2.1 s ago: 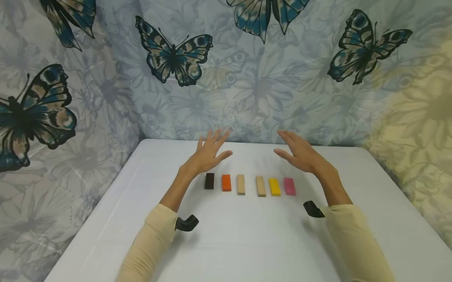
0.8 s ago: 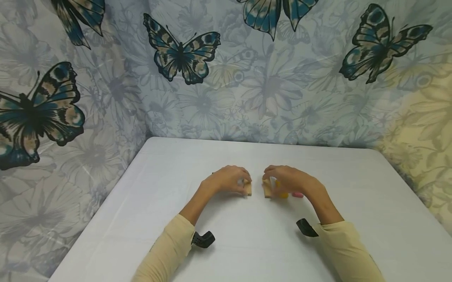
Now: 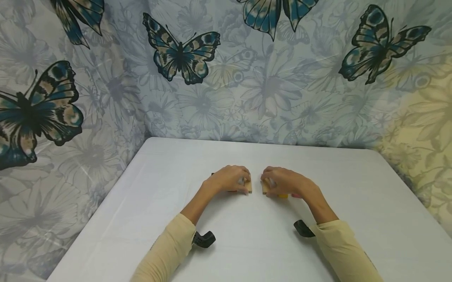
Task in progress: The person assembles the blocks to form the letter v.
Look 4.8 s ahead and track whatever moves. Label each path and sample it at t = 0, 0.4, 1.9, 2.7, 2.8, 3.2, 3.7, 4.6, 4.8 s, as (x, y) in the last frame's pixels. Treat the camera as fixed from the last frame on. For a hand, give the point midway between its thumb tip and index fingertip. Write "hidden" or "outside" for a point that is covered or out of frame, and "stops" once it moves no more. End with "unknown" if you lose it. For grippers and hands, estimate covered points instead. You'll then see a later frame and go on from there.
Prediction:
yellow block: (282, 194) (282, 194) (282, 194) (282, 194) (282, 194) (282, 194) (282, 194) (284, 185) (284, 179)
left hand: (256, 188) (256, 188) (259, 192) (260, 192) (259, 191) (256, 198) stops
right hand: (270, 190) (269, 189) (268, 192) (268, 189) (270, 186) (280, 186) (285, 194) (289, 189) (290, 183)

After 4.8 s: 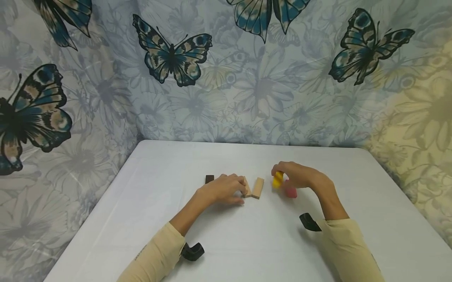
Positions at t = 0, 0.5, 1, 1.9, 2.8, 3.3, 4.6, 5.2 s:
yellow block: (278, 180) (273, 165) (268, 167) (264, 171) stops
right hand: (283, 183) (277, 170) (272, 171) (272, 173) (269, 175) (268, 174) (295, 188) (296, 194)

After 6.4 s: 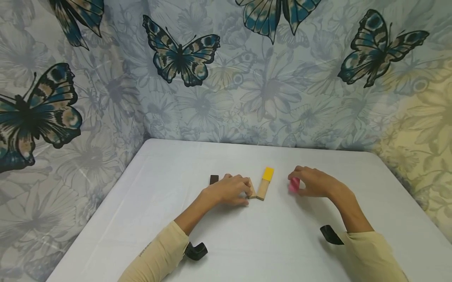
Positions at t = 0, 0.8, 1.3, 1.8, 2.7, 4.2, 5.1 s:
pink block: (295, 184) (275, 161) stops
left hand: (255, 202) (255, 202) (255, 202) (254, 203) (255, 202) (255, 202) (248, 189)
right hand: (299, 189) (279, 164) (277, 164) (276, 166) (280, 167) (281, 175) (281, 175)

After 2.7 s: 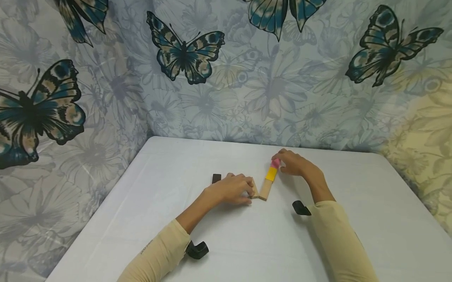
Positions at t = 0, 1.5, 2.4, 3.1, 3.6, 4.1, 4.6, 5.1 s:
orange block: hidden hidden (234, 184) (234, 184) (234, 186) (234, 187) (237, 175) (244, 168)
left hand: (258, 202) (258, 202) (251, 188) (240, 189) (242, 191) (242, 190) (246, 178) (252, 170)

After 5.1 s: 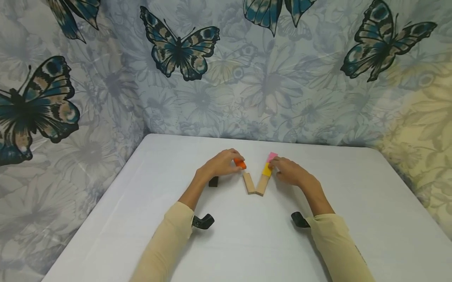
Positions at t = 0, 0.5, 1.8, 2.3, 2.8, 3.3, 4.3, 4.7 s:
left hand: (248, 166) (251, 170) (252, 170) (252, 170) (251, 170) (252, 170) (235, 168) (224, 180)

